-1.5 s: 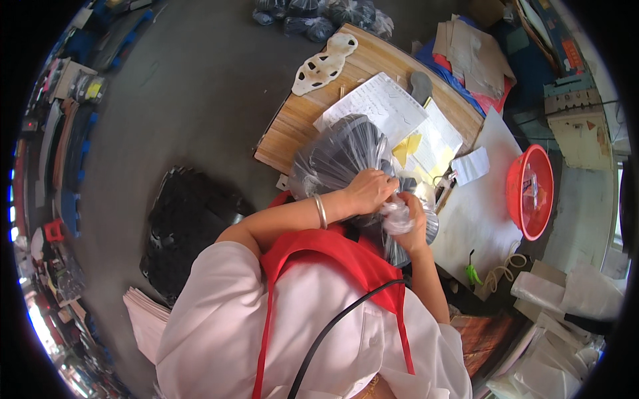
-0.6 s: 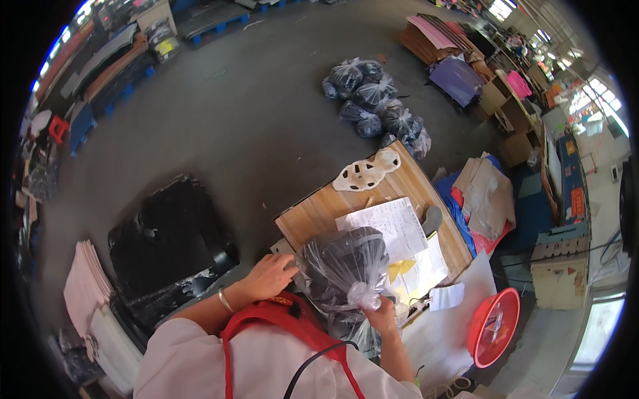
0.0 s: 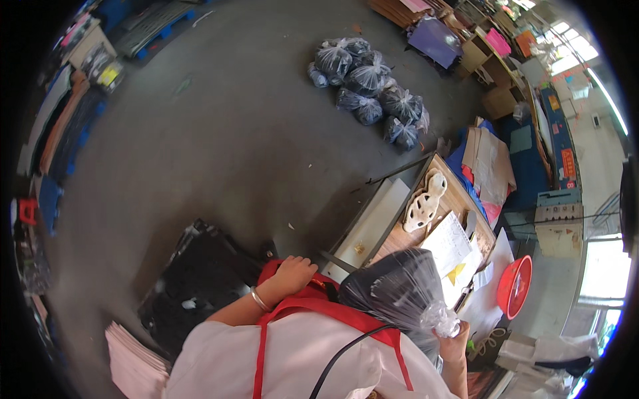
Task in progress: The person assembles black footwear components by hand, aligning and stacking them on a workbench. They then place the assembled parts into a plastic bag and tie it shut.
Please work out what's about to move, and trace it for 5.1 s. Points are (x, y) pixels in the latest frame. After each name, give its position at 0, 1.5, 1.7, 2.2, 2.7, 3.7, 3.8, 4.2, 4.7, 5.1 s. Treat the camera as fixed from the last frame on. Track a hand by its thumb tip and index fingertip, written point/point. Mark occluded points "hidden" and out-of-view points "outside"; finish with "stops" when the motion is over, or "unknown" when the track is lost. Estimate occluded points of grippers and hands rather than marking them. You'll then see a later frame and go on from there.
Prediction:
tied clear plastic bags of black footwear parts: (399, 297) (374, 108) (376, 112) (384, 90) (378, 92) stops
left hand: (309, 276)/(309, 274) (301, 65)/(304, 66) (307, 68)/(307, 71) (289, 86)/(287, 91) (302, 86)/(300, 89) (303, 93)/(304, 96) (307, 108)/(308, 111) (302, 199)/(302, 204) (376, 302)/(382, 307) (406, 303)/(417, 304)
right hand: (431, 327)/(433, 324) (391, 83)/(393, 87) (395, 84)/(397, 91) (396, 69)/(397, 78) (367, 69)/(367, 72) (307, 151)/(305, 157) (293, 167)/(293, 175) (237, 241)/(238, 248) (237, 349)/(237, 349) (283, 373)/(282, 373)

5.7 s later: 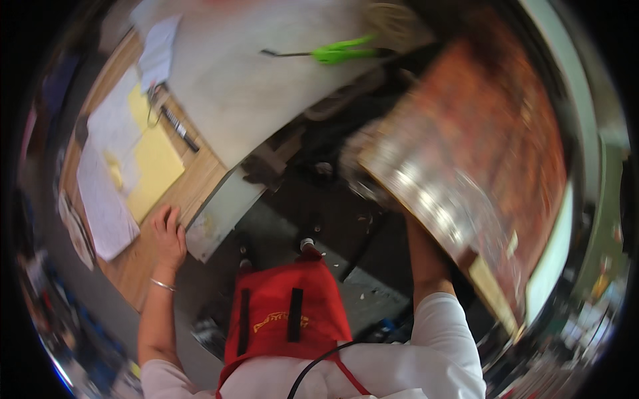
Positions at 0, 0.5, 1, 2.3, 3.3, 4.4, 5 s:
red plastic stool: (395, 191) (413, 190) (323, 204) hidden hidden hidden hidden
black pen: (180, 112) hidden hidden (179, 81) (174, 99) hidden (167, 107)
folded yellow paper slips: (114, 172) (114, 172) (114, 172) (114, 172) (114, 172) (161, 148) (115, 207)
left hand: (178, 227)/(176, 208) (176, 236)/(173, 216) (197, 222)/(189, 205) (187, 211)/(183, 202) (194, 224)/(166, 210) (156, 143)/(153, 146) (113, 210)/(109, 207)
right hand: (394, 190)/(402, 183) (405, 159)/(417, 149) (338, 215)/(366, 200) (186, 77)/(195, 74) (203, 109)/(193, 106) (200, 98)/(202, 88) (205, 122)/(195, 118)

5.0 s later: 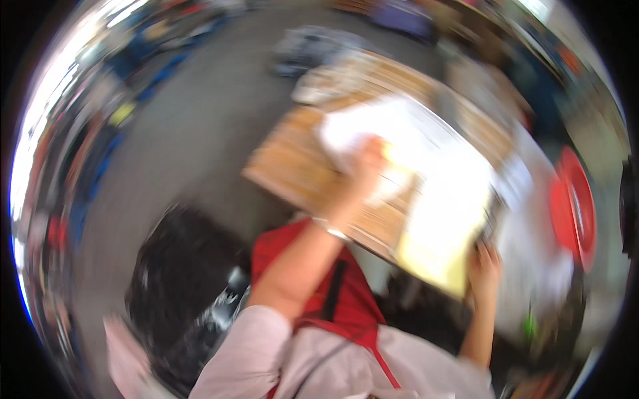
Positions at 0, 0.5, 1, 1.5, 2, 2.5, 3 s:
black pen: (493, 221) (489, 227) (453, 272) (420, 272) (491, 292) (454, 243) (456, 245)
folded yellow paper slips: (387, 153) (370, 133) stops
white handwritten sheets: (369, 135) (388, 138) (389, 145) stops
left hand: (383, 148)/(384, 142) (390, 203)/(399, 182) (435, 268)/(441, 258) (394, 277)/(391, 272) (391, 272)/(406, 252) (391, 271)/(405, 256) (385, 268)/(398, 249)
right hand: (477, 253)/(479, 244) (483, 254)/(486, 250) (479, 269)/(487, 258) (409, 258)/(399, 245) (496, 259)/(487, 252) (443, 220)/(438, 225) (449, 222)/(447, 222)

